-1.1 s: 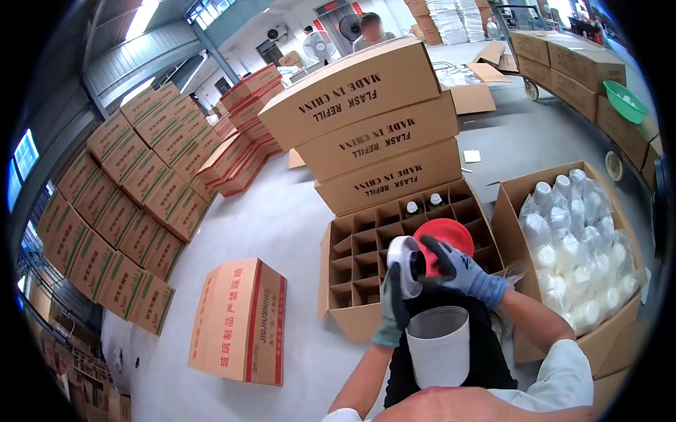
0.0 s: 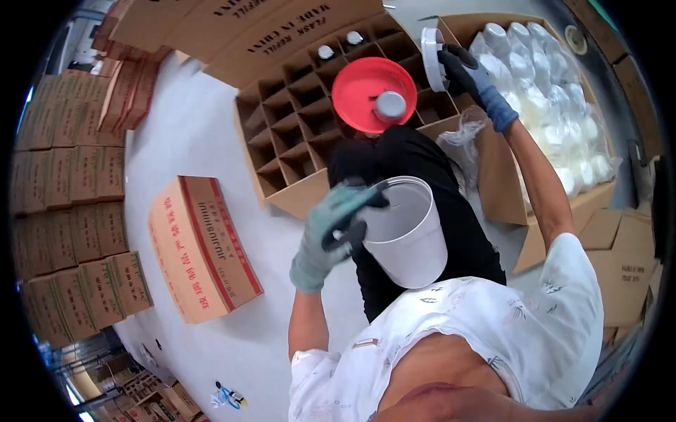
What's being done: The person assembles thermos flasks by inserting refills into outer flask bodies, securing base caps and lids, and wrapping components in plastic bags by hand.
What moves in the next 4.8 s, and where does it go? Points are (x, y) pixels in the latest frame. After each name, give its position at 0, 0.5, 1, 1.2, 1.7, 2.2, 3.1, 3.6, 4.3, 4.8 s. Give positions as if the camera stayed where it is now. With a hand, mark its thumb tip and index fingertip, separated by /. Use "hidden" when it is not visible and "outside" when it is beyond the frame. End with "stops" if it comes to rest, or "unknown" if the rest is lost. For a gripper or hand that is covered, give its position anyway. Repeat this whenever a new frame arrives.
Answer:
white plastic flask body: (406, 232) (395, 210) (393, 176) (394, 171) (410, 222) (409, 253) (365, 211) (381, 216) (404, 220) (404, 220)
white round base cap with black center: (433, 59) (375, 92) (381, 88) (381, 88) (381, 88) (381, 88) (381, 88) (381, 88) (353, 67) (392, 107)
silver glass flask refill: (355, 40) (355, 40) (356, 44) (345, 28) (351, 84) (355, 220) hidden hidden (398, 209) hidden
left hand: (370, 228)/(379, 185) (376, 212)/(375, 175) (369, 173)/(363, 137) (364, 166)/(369, 143) (345, 103)/(291, 74) (359, 235)/(329, 192) (370, 192)/(367, 182) (353, 194)/(352, 181) (330, 118)/(330, 101) (403, 144)/(385, 99)
right hand: (439, 53)/(437, 57) (359, 80)/(368, 67) (352, 45)/(347, 35) (350, 25)/(347, 9) (408, 87)/(398, 74) (468, 250)/(468, 207) (405, 240)/(415, 140) (447, 249)/(435, 220) (361, 80)/(348, 58) (403, 96)/(370, 95)

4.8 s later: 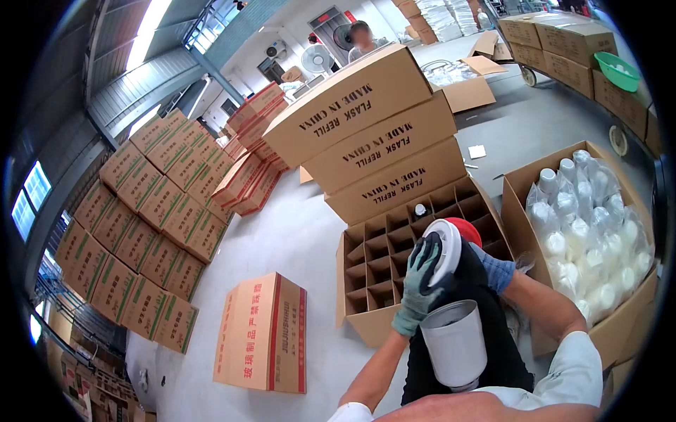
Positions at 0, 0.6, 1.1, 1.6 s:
white round base cap with black center: (444, 251) (454, 316) (455, 320) (461, 314)
left hand: (447, 275)/(438, 246) (451, 330)/(454, 312) (452, 329)/(450, 310) (449, 316)/(449, 304)
right hand: (449, 244)/(432, 243) (453, 313)/(436, 308) (445, 313)/(438, 307) (448, 290)/(449, 292)

